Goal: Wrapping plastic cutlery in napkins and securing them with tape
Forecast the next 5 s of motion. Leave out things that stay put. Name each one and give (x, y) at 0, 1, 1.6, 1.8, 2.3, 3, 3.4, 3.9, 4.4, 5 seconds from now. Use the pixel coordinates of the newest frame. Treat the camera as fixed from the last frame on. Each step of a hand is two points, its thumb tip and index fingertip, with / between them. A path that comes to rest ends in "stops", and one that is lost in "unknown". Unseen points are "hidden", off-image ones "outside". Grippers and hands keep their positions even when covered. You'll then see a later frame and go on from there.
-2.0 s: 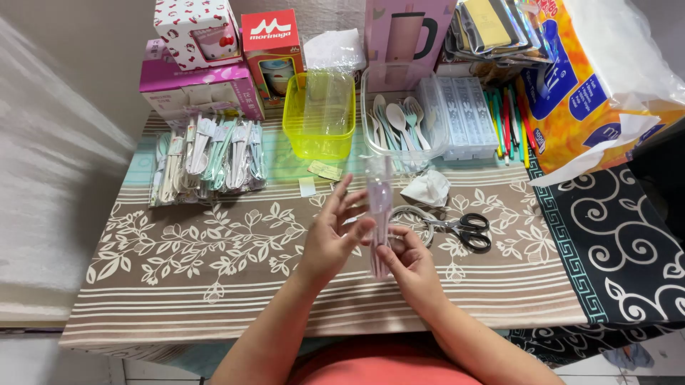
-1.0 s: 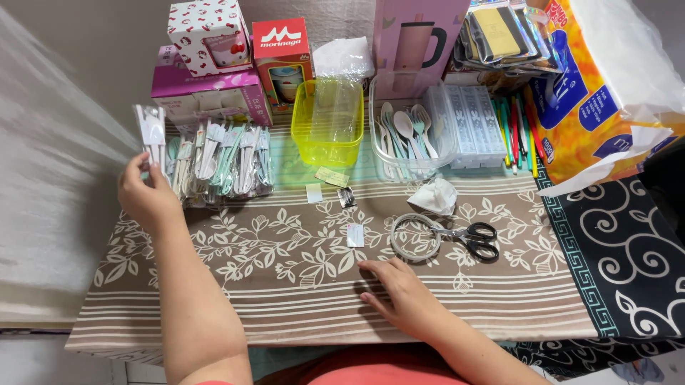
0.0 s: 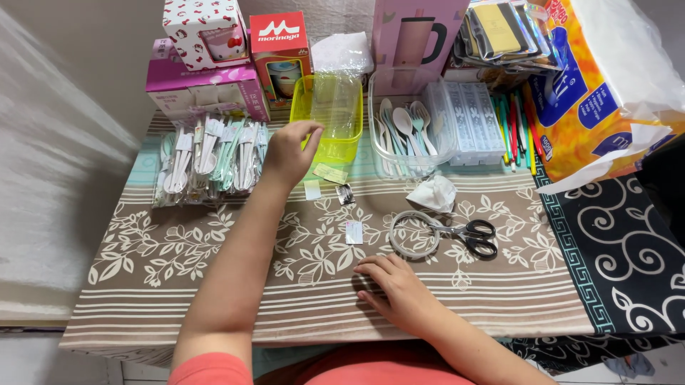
clear plastic sleeve: (335, 106) (333, 105) (295, 220) (318, 220) stops
clear plastic cutlery tub: (410, 123) (410, 123) (410, 123) (410, 123) (419, 115) (416, 129) (419, 131) stops
light blue plastic spoon: hidden hidden hidden hidden hidden (407, 137) (415, 136) (416, 135) (409, 146) (416, 245)
light blue plastic fork: hidden hidden hidden hidden hidden hidden hidden hidden (397, 142) (403, 247)
left hand: (321, 131)/(322, 127) (316, 104)/(318, 105) (303, 222)/(290, 194) (330, 213)/(315, 175) (387, 180)/(371, 157) (383, 197)/(370, 168) stops
right hand: (358, 293)/(355, 272) (360, 294)/(357, 278) (356, 297)/(355, 277) (375, 276)/(370, 246) (417, 194)/(415, 183) (433, 144)/(433, 112) (414, 116)/(418, 104) (417, 129)/(416, 123) (404, 158)/(409, 144) (405, 237)/(405, 217)

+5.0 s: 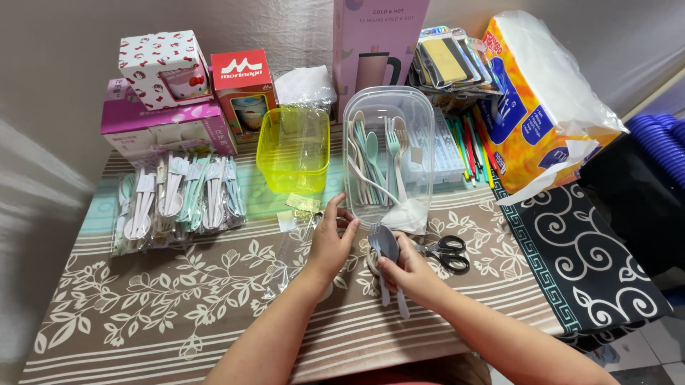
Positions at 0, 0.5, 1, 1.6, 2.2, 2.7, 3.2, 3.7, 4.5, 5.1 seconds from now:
clear plastic cutlery tub: (389, 155) (387, 157) (390, 157) (389, 157) (379, 146) (368, 151) stops
light blue plastic spoon: (393, 267) (392, 277) (392, 277) (392, 277) (392, 277) (392, 277) (387, 271) (378, 257) (352, 255) (358, 244)
light blue plastic fork: (381, 273) (369, 292) stops
pair of light blue chopsticks: hidden hidden hidden (367, 150) (405, 182) (385, 262) stops
crumpled white tissue: (407, 216) (407, 216) (407, 216) (407, 216) (407, 216) (405, 222) (409, 208) (404, 190) (392, 186) (410, 196)
left hand: (356, 221)/(344, 195) (356, 223)/(344, 196) (358, 224)/(346, 198) (358, 223)/(346, 197) (356, 205)/(343, 179) (323, 219)/(313, 199) (389, 275)/(366, 270) (379, 278)/(360, 280) (287, 184)/(284, 170) (367, 271)/(348, 272)
right hand: (381, 260)/(379, 241) (387, 185)/(383, 170) (387, 163)/(396, 164) (371, 171)/(375, 169) (404, 186)/(396, 176) (404, 233)/(402, 211) (415, 210)/(416, 207) (403, 191)/(401, 173) (393, 187)/(394, 175) (408, 190)/(415, 183)

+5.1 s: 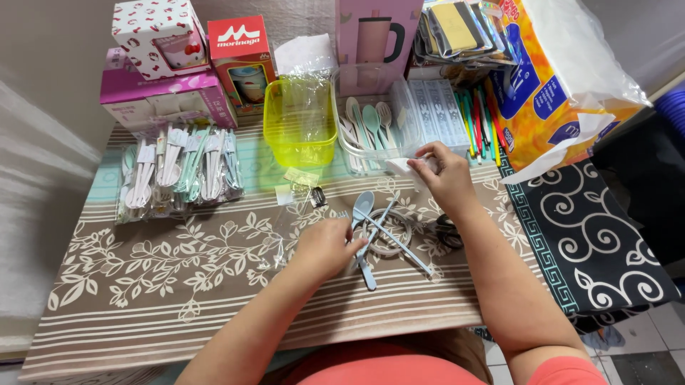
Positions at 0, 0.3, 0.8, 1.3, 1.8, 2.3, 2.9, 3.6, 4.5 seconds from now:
light blue plastic spoon: (358, 218) (354, 218) (338, 196) (358, 208) (357, 196) (355, 209) (372, 188) (376, 187) (328, 206)
crumpled white tissue: (406, 166) (395, 174) (374, 178) (369, 194) (351, 205) (364, 189) (374, 172) (365, 183) (367, 182)
left hand: (364, 244)/(346, 245) (357, 237)/(345, 229) (332, 212)/(332, 201) (355, 220)/(358, 210) (345, 212)/(359, 197) (347, 211)/(359, 204) (359, 218)/(358, 225) (360, 219)/(359, 228) (321, 193)/(331, 202)
right hand: (410, 163)/(417, 156) (397, 179)/(400, 170) (384, 181)/(379, 170) (361, 199)/(363, 199) (349, 211)/(347, 205) (363, 198)/(362, 190) (379, 178)/(378, 186) (378, 179)/(367, 177) (383, 189)/(369, 169)

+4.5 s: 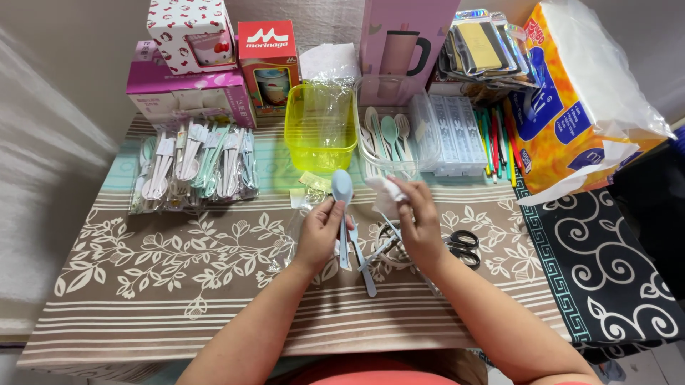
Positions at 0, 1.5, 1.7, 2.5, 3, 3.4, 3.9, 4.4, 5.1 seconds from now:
light blue plastic spoon: (342, 214) (356, 208) (346, 204) (374, 213) (389, 194) (356, 204) (358, 236) (372, 229) (353, 217)
crumpled white tissue: (386, 194) (364, 245) (386, 198) (373, 204) (366, 209) (369, 248) (363, 198) (373, 203) (384, 229)
left hand: (338, 201)/(348, 210) (365, 214)/(370, 206) (342, 203)/(351, 204) (369, 220)/(370, 229) (376, 225)/(372, 230) (364, 215)/(368, 210) (363, 225)/(360, 226) (375, 234)/(370, 233) (351, 207)/(358, 208)
right hand: (403, 202)/(389, 181) (369, 220)/(365, 237) (397, 200)/(389, 200) (379, 202)/(375, 198) (374, 200)/(375, 217) (366, 215)/(378, 245) (366, 216)/(360, 212) (379, 203)/(378, 193) (373, 215)/(387, 232)

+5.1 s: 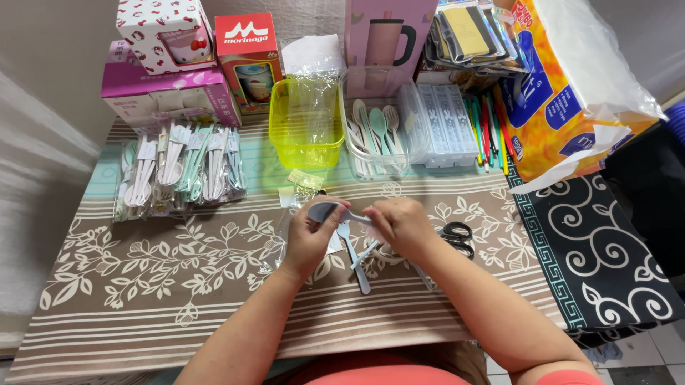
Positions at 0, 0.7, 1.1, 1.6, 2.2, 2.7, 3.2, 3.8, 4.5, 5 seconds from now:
clear plastic sleeve: (284, 230) (294, 222) (298, 218) (316, 220) (324, 216) (326, 220) (295, 238) (284, 236) (288, 231) (288, 231)
light blue plastic spoon: (345, 214) (346, 203) (384, 185) (388, 190) (398, 191) (356, 206) (274, 244) (268, 242) (274, 239) (274, 239)
light blue plastic fork: (354, 257) (354, 257) (354, 257) (354, 257) (354, 257) (354, 257) (354, 257) (354, 257) (354, 233) (373, 209)
crumpled white tissue: (376, 226) (429, 189) (429, 189) (429, 189) (429, 189) (429, 189) (429, 189) (421, 189) (363, 206) (405, 176)
left hand: (342, 205)/(349, 205) (318, 194)/(322, 188) (320, 217)/(296, 182) (346, 228)/(331, 186) (349, 226)/(343, 196) (352, 224)/(348, 199) (355, 221)/(352, 200) (340, 227)/(330, 215) (351, 214)/(345, 189) (366, 225)/(361, 235)
right hand: (366, 211)/(380, 227) (372, 208)/(368, 190) (408, 175)/(401, 178) (415, 174)/(401, 181) (431, 169)/(414, 182) (395, 186)/(403, 177) (357, 218)/(351, 210) (431, 195)/(432, 189) (359, 222)/(355, 210) (401, 181)/(401, 173)

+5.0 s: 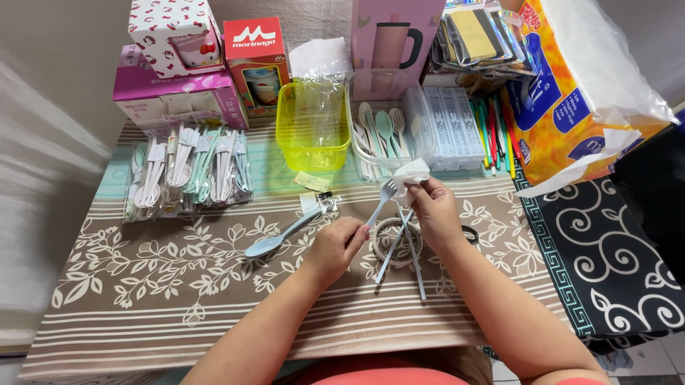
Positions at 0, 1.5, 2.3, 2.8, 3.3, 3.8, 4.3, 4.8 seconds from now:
clear plastic sleeve: (293, 229) (293, 229) (293, 229) (293, 229) (293, 229) (293, 229) (310, 228) (320, 225)
light blue plastic spoon: (284, 234) (284, 234) (284, 234) (284, 234) (284, 234) (284, 234) (300, 233) (310, 228)
light blue plastic fork: (377, 212) (333, 193) (367, 225) (366, 212) (312, 191) (341, 190) (408, 187) (405, 191)
crumpled white tissue: (410, 179) (356, 227) (376, 217) (365, 224) (411, 189) (418, 184) stops
left hand: (371, 227)/(366, 238) (337, 201)/(338, 210) (364, 224)/(372, 243) (352, 213)/(360, 194) (291, 181)/(288, 185) (322, 189)/(324, 195) (335, 225)/(323, 217) (346, 224)/(337, 208)
right hand: (406, 184)/(406, 176) (358, 236)/(354, 234) (366, 216)/(365, 217) (363, 223)/(366, 227) (417, 196)/(420, 184) (374, 218)/(369, 206) (437, 167)/(424, 178) (440, 168)/(425, 179)

